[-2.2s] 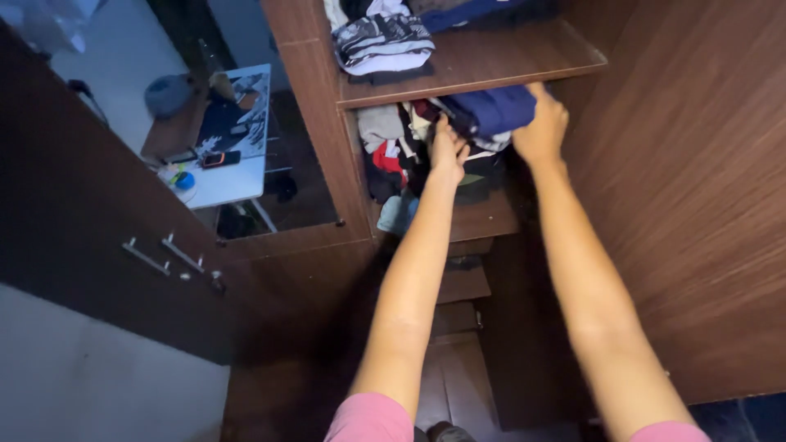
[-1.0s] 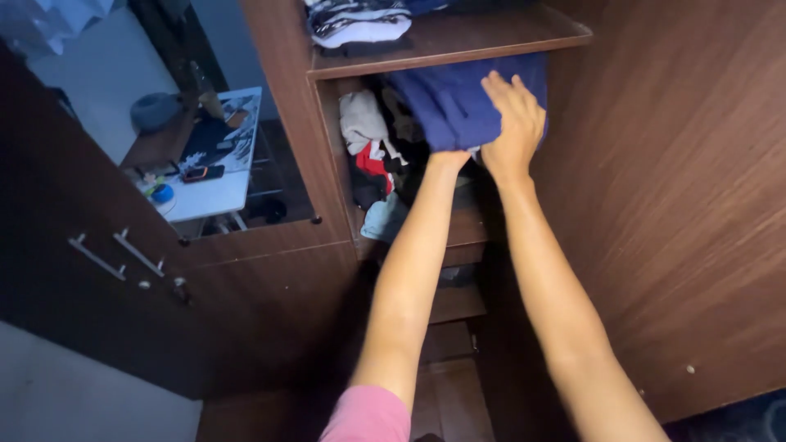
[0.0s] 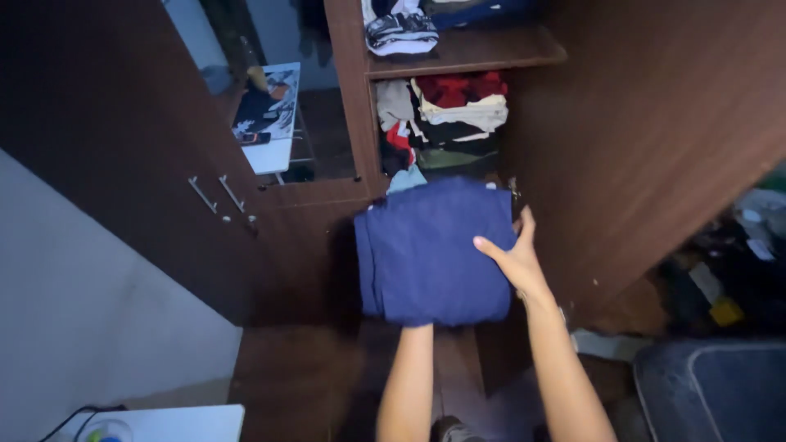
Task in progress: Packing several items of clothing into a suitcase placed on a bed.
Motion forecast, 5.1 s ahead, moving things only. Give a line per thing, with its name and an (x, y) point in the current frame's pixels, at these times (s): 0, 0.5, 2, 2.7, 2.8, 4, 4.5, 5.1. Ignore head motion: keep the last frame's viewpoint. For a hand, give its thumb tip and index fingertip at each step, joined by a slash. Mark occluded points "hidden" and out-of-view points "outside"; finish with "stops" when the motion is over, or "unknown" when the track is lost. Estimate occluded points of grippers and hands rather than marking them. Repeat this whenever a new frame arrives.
folded navy blue garment: (435, 253) (526, 367) outside outside outside outside outside outside
left hand: (435, 204)/(416, 184) (421, 304)/(415, 284) outside outside outside outside outside (713, 341)/(698, 323)
right hand: (478, 240)/(525, 207) (580, 369)/(554, 352) outside outside outside outside outside outside

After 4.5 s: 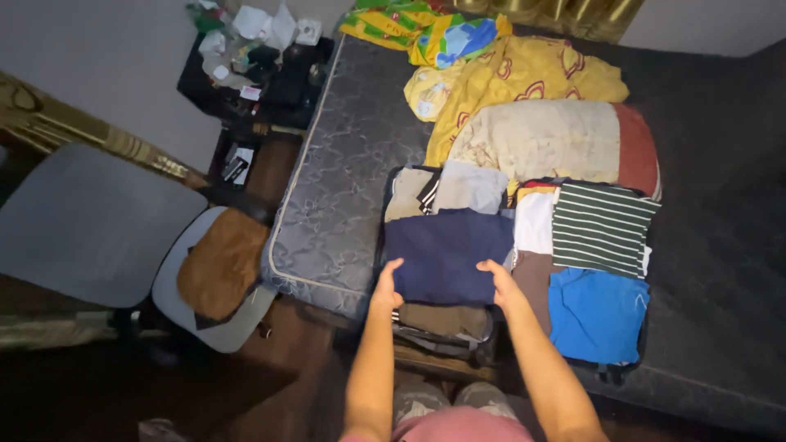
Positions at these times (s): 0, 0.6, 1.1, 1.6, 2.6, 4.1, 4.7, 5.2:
folded navy blue garment: (448, 257) (346, 207) (324, 219) (299, 194) (299, 194) (299, 194) (299, 194) (289, 208)
light gray garment with striped trim: (469, 189) (469, 189) (453, 189) (447, 186) (428, 174) (430, 196) (423, 187) (411, 194)
left hand: (401, 258)/(413, 257) (303, 234)/(296, 225) (359, 210)/(338, 202) (420, 204)/(418, 201) (420, 187)/(422, 171) (433, 223)/(444, 172) (424, 223)/(426, 197) (296, 233)/(268, 251)
right hand: (480, 262)/(472, 262) (379, 221)/(379, 206) (434, 210)/(458, 204) (452, 208)/(468, 184) (427, 221)/(431, 181) (433, 219)/(453, 184) (430, 225)/(446, 205) (321, 246)/(323, 217)

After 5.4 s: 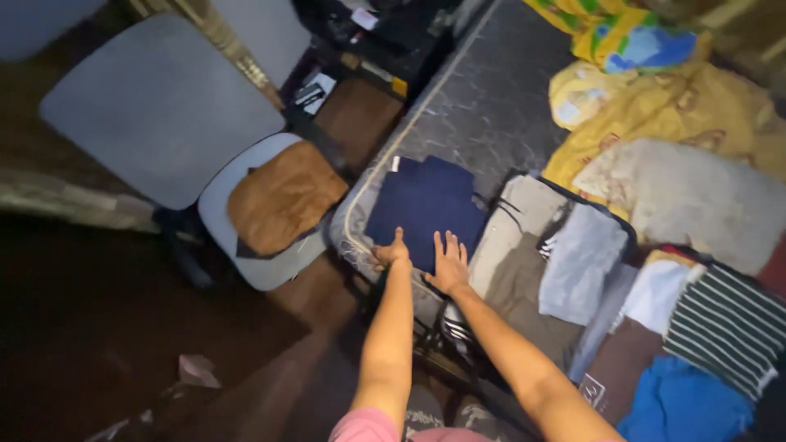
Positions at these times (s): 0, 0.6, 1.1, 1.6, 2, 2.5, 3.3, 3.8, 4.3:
folded navy blue garment: (425, 211) (417, 215) (504, 279) (544, 315) (542, 316) (562, 315) (552, 299) (557, 285) (554, 284)
left hand: (399, 227)/(377, 244) (401, 220)/(418, 209) (496, 214)/(503, 200) (524, 291)/(517, 276) (515, 307)/(506, 284) (525, 301)/(503, 270) (522, 326)/(550, 268) (544, 290)/(576, 260) (527, 315)/(565, 273)
right hand: (425, 277)/(441, 232) (434, 249)/(439, 237) (541, 265)/(612, 248) (562, 327)/(579, 329) (550, 331)/(585, 327) (558, 327)/(607, 323) (505, 341)/(541, 289) (552, 287)/(585, 263) (533, 297)/(571, 277)

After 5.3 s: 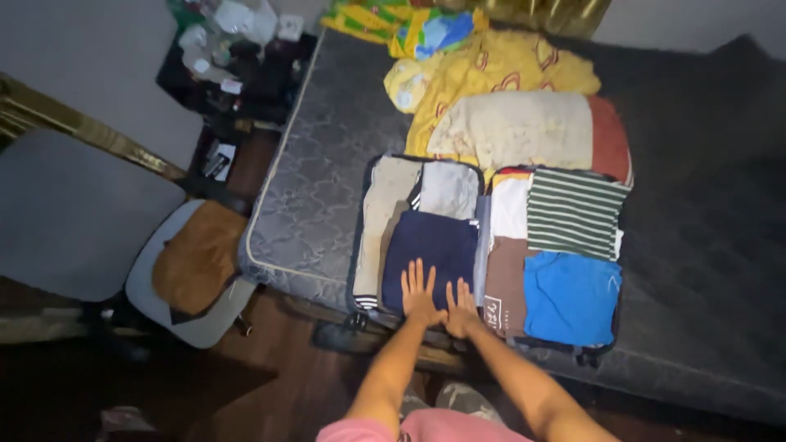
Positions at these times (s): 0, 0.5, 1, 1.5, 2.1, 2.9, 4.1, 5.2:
folded navy blue garment: (431, 262) (401, 245) stops
left hand: (447, 313)/(431, 264) (430, 305)/(413, 285) (242, 373)/(239, 367) outside outside outside outside outside
right hand: (439, 316)/(451, 281) (432, 305)/(439, 310) (271, 379)/(263, 379) outside outside outside outside outside

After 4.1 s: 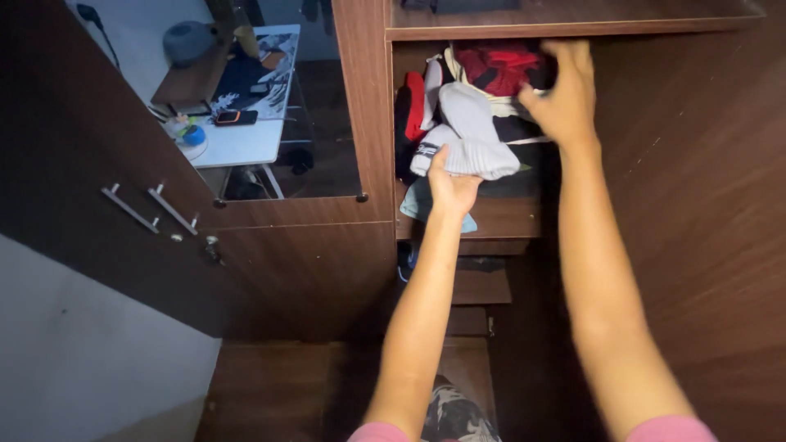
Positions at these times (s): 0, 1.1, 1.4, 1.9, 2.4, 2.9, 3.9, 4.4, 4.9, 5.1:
red and black plaid shirt: (501, 70) (502, 146) (496, 210) (492, 304) outside outside outside outside outside outside
pale gray knit beanie: (467, 138) hidden hidden hidden hidden outside outside outside outside outside
left hand: (445, 143)/(461, 132) (473, 160)/(496, 149) (453, 224)/(479, 194) (492, 334)/(489, 310) outside/(557, 438) outside outside outside outside outside
right hand: (526, 85)/(547, 45) (499, 183)/(512, 176) (472, 311)/(497, 214) (491, 403)/(498, 382) outside outside outside outside outside outside

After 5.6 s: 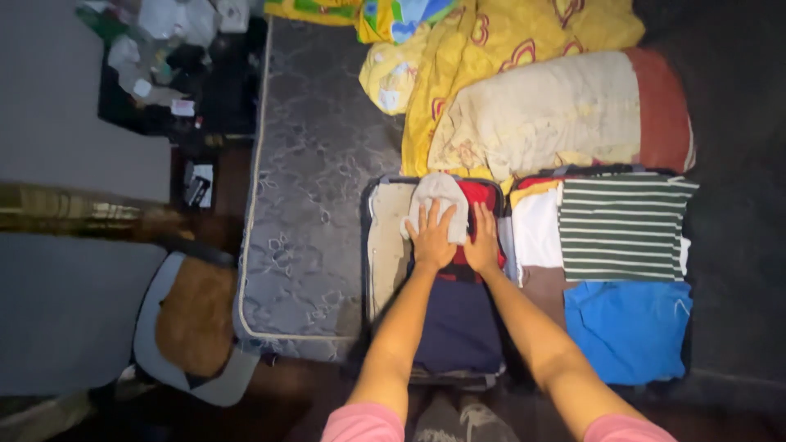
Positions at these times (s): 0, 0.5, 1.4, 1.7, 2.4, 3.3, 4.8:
red and black plaid shirt: (476, 223) (467, 223) (467, 222) (458, 228) (469, 225) (465, 216) (455, 202)
pale gray knit beanie: (438, 207) (419, 183) (394, 206) (393, 207) (397, 208) (395, 204) (392, 191)
left hand: (454, 245)/(454, 208) (419, 207)/(410, 180) (415, 222)/(409, 190) (420, 239)/(414, 205) (447, 215)/(438, 187) (447, 236)/(420, 201) (439, 229)/(406, 208)
right hand: (465, 234)/(477, 201) (429, 253)/(449, 211) (436, 244)/(456, 211) (441, 220)/(453, 181) (433, 224)/(442, 190) (432, 236)/(456, 189) (442, 249)/(483, 211)

